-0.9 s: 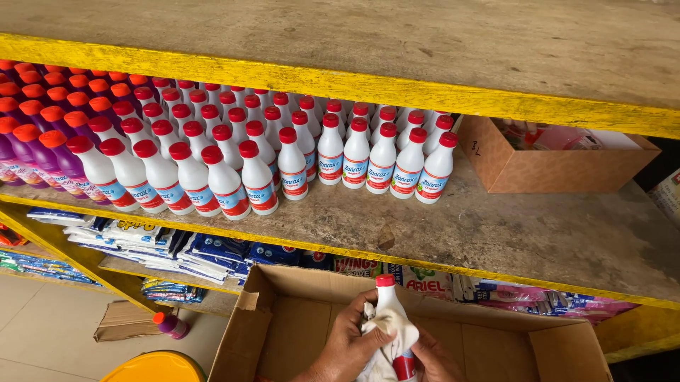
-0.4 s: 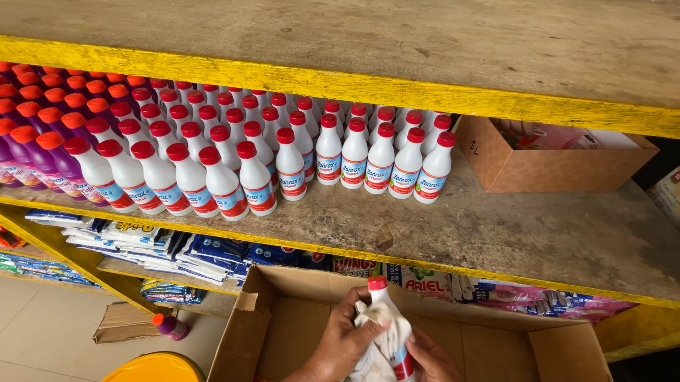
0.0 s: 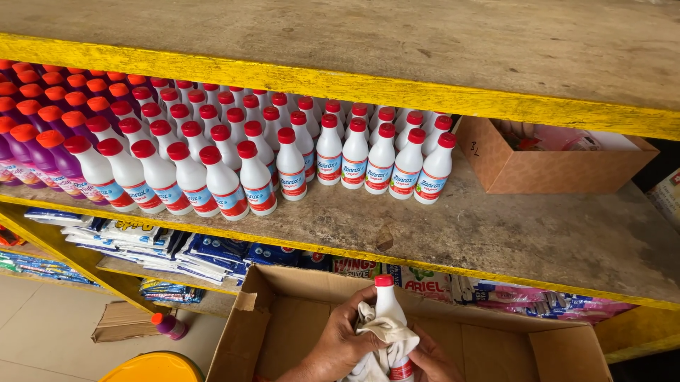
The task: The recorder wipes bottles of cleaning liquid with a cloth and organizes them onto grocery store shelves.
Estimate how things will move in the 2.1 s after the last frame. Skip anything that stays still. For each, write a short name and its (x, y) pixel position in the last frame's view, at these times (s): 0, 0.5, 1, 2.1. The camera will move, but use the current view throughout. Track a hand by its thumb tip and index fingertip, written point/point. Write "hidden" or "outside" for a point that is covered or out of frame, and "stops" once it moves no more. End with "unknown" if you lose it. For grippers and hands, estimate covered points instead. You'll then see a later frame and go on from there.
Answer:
white bleach bottle with red cap: (393, 328) (392, 332) (386, 341) (384, 337)
left hand: (385, 343)/(385, 293) (384, 332)/(381, 287) (381, 335)/(383, 286) (385, 323)/(389, 317)
right hand: (409, 352)/(399, 327) (405, 357)/(396, 329) stops

